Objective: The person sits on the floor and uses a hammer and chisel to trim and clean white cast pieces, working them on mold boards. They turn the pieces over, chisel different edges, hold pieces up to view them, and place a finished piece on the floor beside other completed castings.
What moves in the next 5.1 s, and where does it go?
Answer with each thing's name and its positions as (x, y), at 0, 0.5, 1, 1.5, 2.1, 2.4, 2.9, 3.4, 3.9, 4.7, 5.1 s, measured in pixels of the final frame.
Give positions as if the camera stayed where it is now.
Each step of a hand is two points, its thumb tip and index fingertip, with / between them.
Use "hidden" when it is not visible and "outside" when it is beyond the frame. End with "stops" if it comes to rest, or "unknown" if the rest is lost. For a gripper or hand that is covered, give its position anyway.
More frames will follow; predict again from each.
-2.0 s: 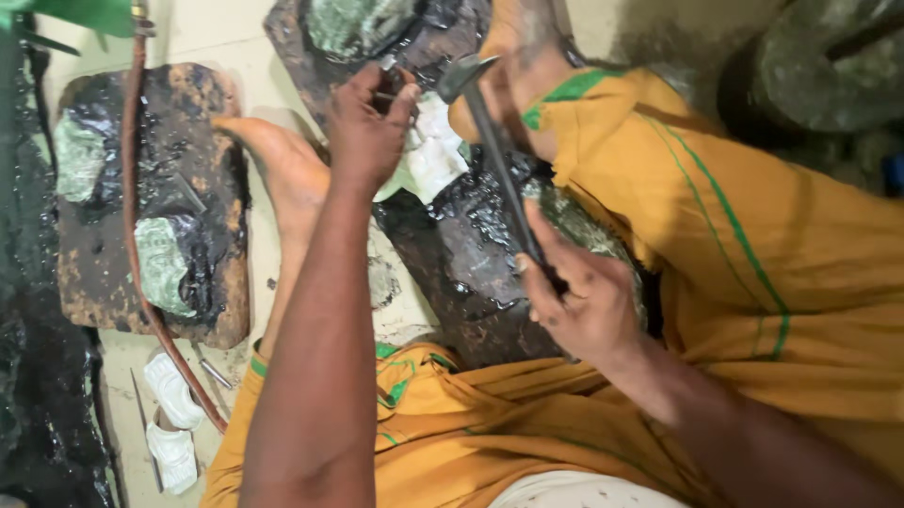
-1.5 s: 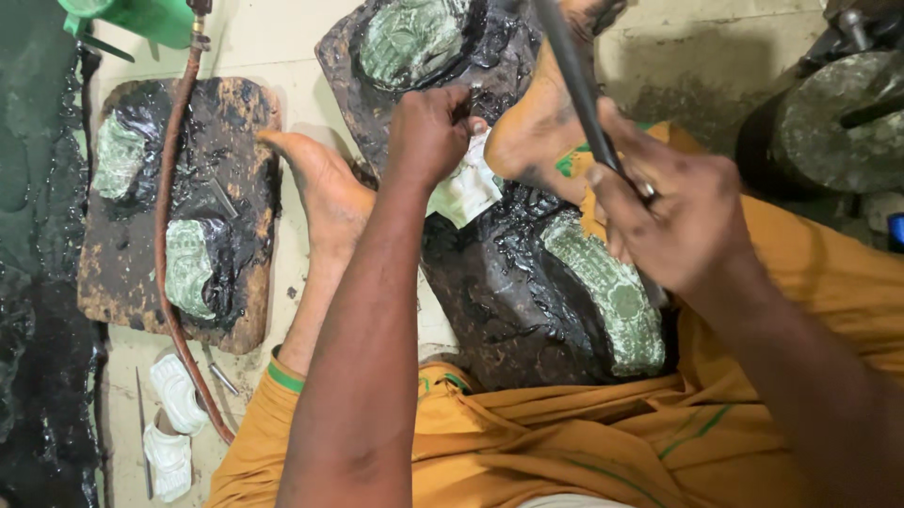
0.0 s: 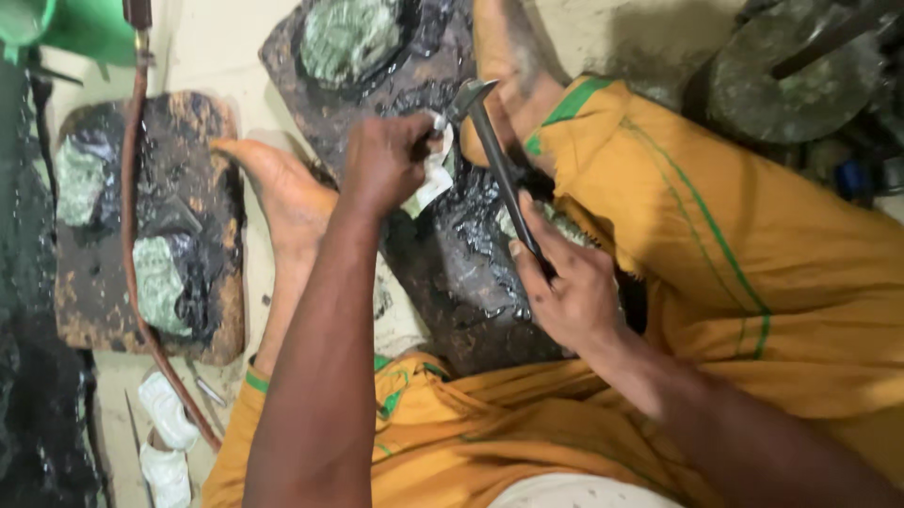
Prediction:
black-handled hammer: (514, 207) (500, 225) (498, 218) (492, 225) (621, 97) (693, 106) (691, 140) (729, 136) (691, 129) (672, 153) (679, 113)
small steel chisel: (436, 130) (432, 145) (427, 146) (427, 144) (336, 238) (370, 225) (370, 207) (297, 307) (173, 478) (210, 504) outside
white cast piece shaped like a fist holding a loop: (429, 169) (429, 169) (429, 169) (429, 169) (429, 169) (429, 169) (429, 169) outside outside outside outside
left hand: (420, 144)/(423, 137) (437, 148)/(434, 139) (434, 146)/(427, 136) (435, 147)/(424, 138) (353, 222)/(347, 219) (388, 208)/(386, 218) (396, 187)/(371, 204) (89, 207)/(1, 234) (210, 443)/(204, 445) (240, 487)/(233, 489) (261, 496)/(257, 499)
right hand: (519, 247)/(532, 195) (512, 262)/(514, 214) (516, 260)/(506, 212) (515, 263)/(506, 217) (665, 153)/(676, 91) (712, 154)/(706, 112) (703, 164)/(698, 109) (781, 137)/(821, 61) (779, 107)/(800, 77) (758, 100)/(787, 74) (831, 40)/(845, 5)

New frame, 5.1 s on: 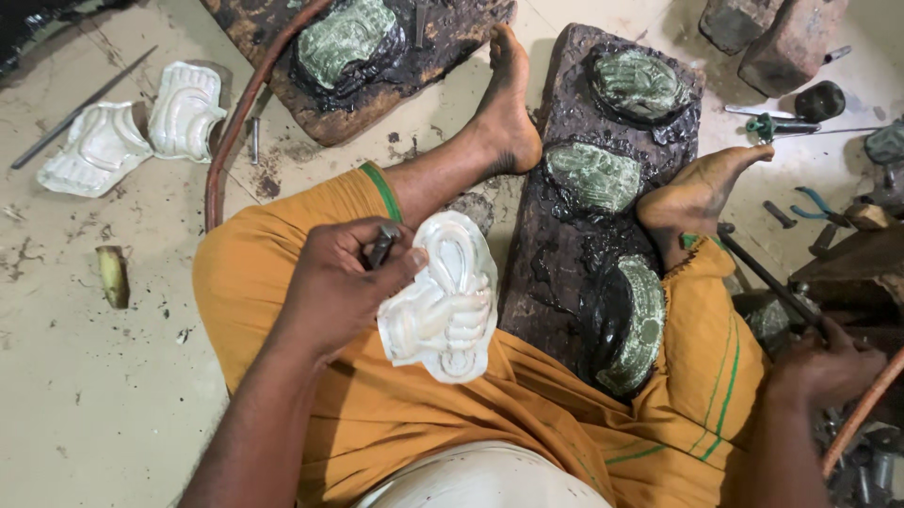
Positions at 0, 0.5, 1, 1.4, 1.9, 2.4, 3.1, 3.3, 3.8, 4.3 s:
small steel chisel: (381, 247) (450, 257) (514, 267) (506, 268) (500, 309) (510, 307) (508, 330) (508, 329) (507, 327) (501, 315)
white cast piece shaped like a fist holding a loop: (445, 301) (512, 315) (567, 338) (580, 318) (601, 306) (603, 313) (629, 313) (626, 312) stops
left hand: (422, 260)/(416, 258) (489, 272)/(477, 276) (552, 284)/(534, 294) (528, 273)/(536, 276) (536, 323)/(539, 312) (550, 324)/(552, 312) (556, 350)/(562, 337) (553, 351)/(559, 335) (550, 342)/(554, 335) (542, 327)/(548, 317)
right hand: (817, 332)/(832, 323) (804, 345)/(856, 338) (610, 388)/(589, 338) (594, 369)/(582, 330) (625, 358)/(609, 330) (626, 363)/(604, 333) (641, 376)/(625, 358) (633, 372)/(617, 334) (630, 371)/(611, 335) (639, 376)/(616, 350)

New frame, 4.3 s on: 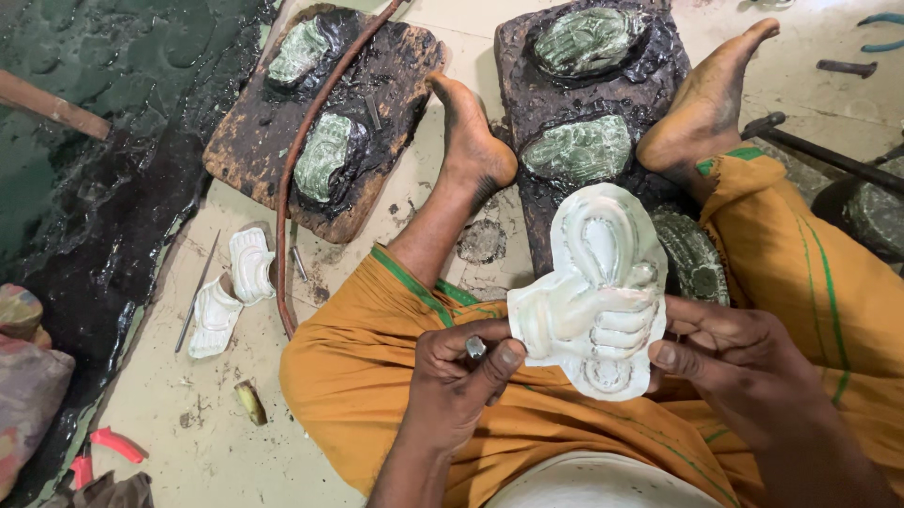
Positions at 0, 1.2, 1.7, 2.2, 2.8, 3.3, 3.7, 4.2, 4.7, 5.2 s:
black-handled hammer: (853, 167) (853, 167) (853, 167) (853, 167) (853, 167) (853, 167) (853, 167) (853, 167) (853, 167) (878, 163)
small steel chisel: (475, 350) (480, 360) (489, 372) (485, 351) (478, 340) (553, 333) (562, 292) (480, 373) (475, 388) (461, 340)
white cast piece shaped like a fist holding a loop: (596, 296) (598, 304) (606, 308) (600, 307) (557, 328) (590, 260) (593, 149) (582, 137) (582, 140) (596, 154)
left hand: (516, 347)/(526, 332) (528, 364)/(530, 350) (540, 380)/(540, 368) (529, 355)/(535, 343) (510, 333)/(514, 328) (582, 333)/(587, 313) (572, 219)/(564, 187) (449, 61)/(517, 60) (530, 118)/(479, 65) (528, 129)/(459, 83)
right hand: (657, 352)/(630, 330) (653, 344)/(620, 315) (657, 346)/(630, 324) (663, 351)/(636, 314) (622, 365)/(614, 308) (592, 330)/(612, 232) (609, 148)/(584, 114) (587, 181)/(590, 172) (589, 173)/(583, 163) (792, 151)/(805, 133)

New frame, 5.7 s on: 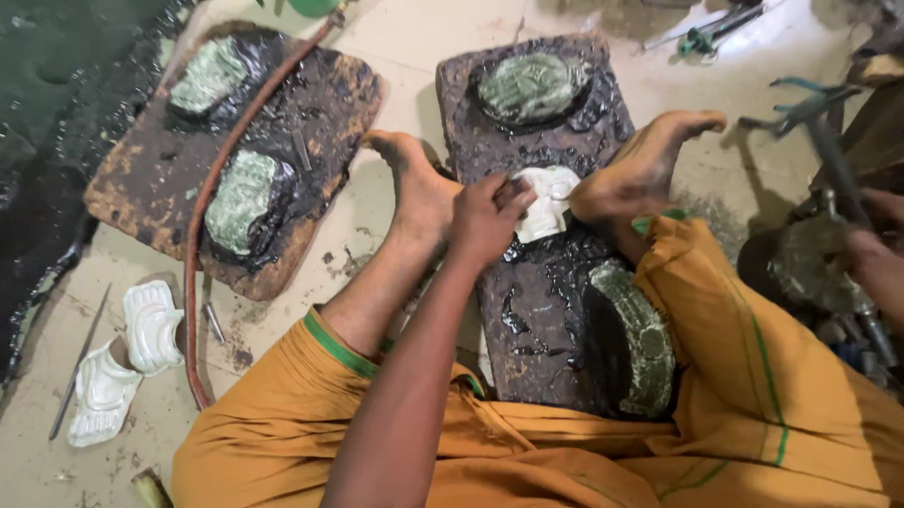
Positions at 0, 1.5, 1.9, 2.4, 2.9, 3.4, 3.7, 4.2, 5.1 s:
black-handled hammer: (852, 205) (661, 261) (717, 262) (642, 248) (526, 198) (606, 208) (578, 221) (574, 232) (616, 244)
small steel chisel: hidden (559, 195) (533, 182) (499, 221) (515, 215) (511, 215) (508, 217) (503, 226) (513, 213)
left hand: (529, 197)/(519, 192) (569, 208)/(558, 196) (549, 193)/(545, 179) (518, 220)/(514, 217) (530, 213)/(529, 214) (524, 212)/(524, 211) (519, 217)/(521, 215) stops
right hand: (837, 219)/(841, 193) (667, 300)/(664, 248) (717, 290)/(723, 242) (667, 294)/(643, 241) (535, 253)/(486, 216) (667, 260)/(606, 208) (624, 269)/(554, 221) (638, 265)/(562, 231) (645, 289)/(604, 241)

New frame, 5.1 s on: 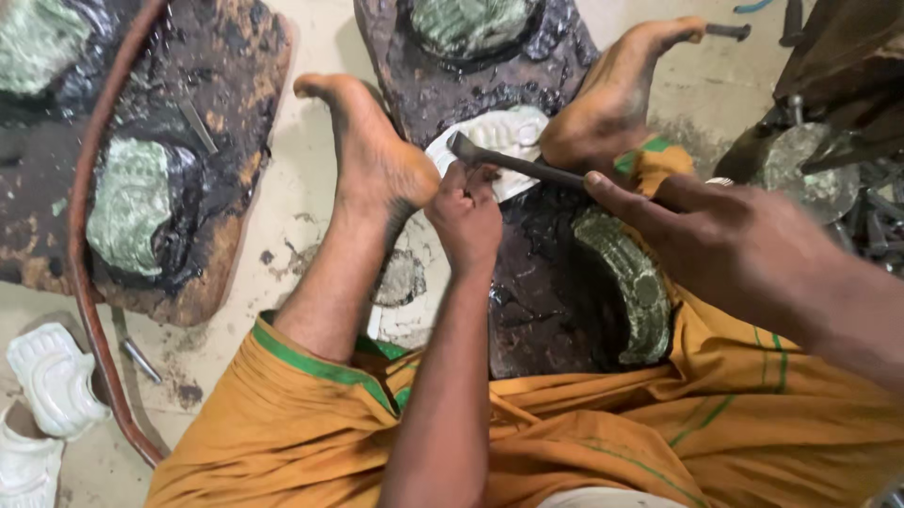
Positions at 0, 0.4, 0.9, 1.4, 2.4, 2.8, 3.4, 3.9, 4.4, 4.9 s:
black-handled hammer: (600, 188) (621, 179) (631, 190) (710, 237) (666, 194) (691, 149) (649, 192) (651, 186) (657, 249) (639, 233)
small steel chisel: (472, 166) (476, 158) (490, 150) (485, 75) (506, 143) (513, 151) (515, 152) (514, 151) (514, 138) (522, 153)
left hand: (477, 173)/(486, 162) (491, 158)/(492, 152) (500, 154)/(498, 147) (501, 104)/(498, 86) (519, 157)/(508, 145) (521, 152)/(520, 127) (523, 150)/(519, 139) (523, 152)/(514, 139) (524, 158)/(512, 141) (535, 163)/(517, 154)
right hand: (641, 236)/(590, 187) (658, 232)/(635, 195) (665, 245)/(647, 194) (688, 249)/(714, 187) (647, 196)/(641, 156) (687, 162)/(691, 112) (634, 188)/(639, 144) (643, 186)/(640, 146) (645, 259)/(654, 209) (616, 254)/(632, 196)

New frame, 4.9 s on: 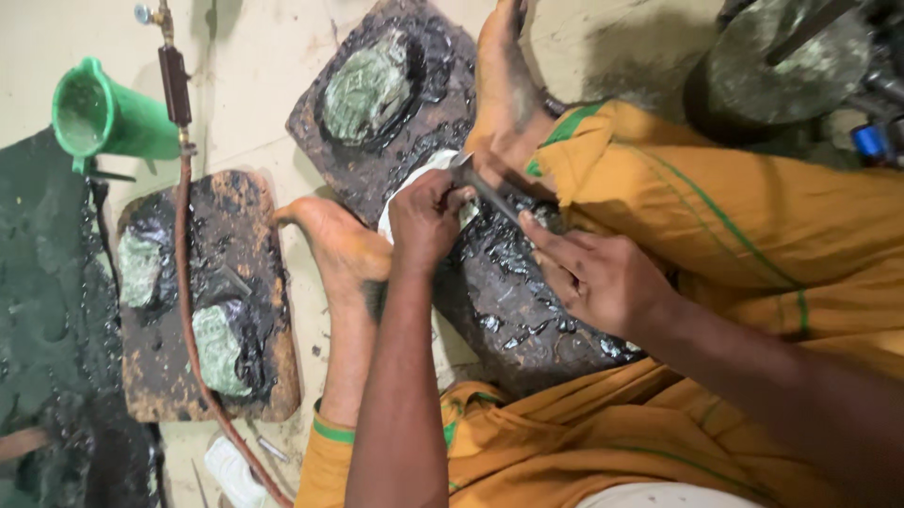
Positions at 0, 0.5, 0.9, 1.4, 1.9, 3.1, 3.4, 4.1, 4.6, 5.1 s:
black-handled hammer: (544, 243) (563, 232) (558, 251) (562, 253) (579, 243) (484, 259) (470, 250) (489, 233) (489, 223) (494, 233)
small steel chisel: (459, 183) (461, 179) (467, 185) (471, 186) (461, 201) (433, 212) (427, 215) (434, 220) (439, 219) (440, 228)
left hand: (474, 187)/(457, 186) (466, 188)/(458, 181) (469, 199)/(469, 183) (471, 198)/(470, 182) (448, 195)/(446, 184) (427, 223)/(415, 211) (428, 225)/(418, 206) (432, 227)/(422, 207) (445, 234)/(430, 207) (441, 229)/(433, 217)
right hand: (536, 269)/(516, 216) (551, 239)/(549, 186) (552, 274)/(540, 226) (557, 275)/(550, 229) (580, 263)/(580, 220) (499, 262)/(446, 253) (492, 259)/(439, 252) (529, 249)/(472, 242) (540, 238)/(475, 222) (538, 253)/(475, 234)

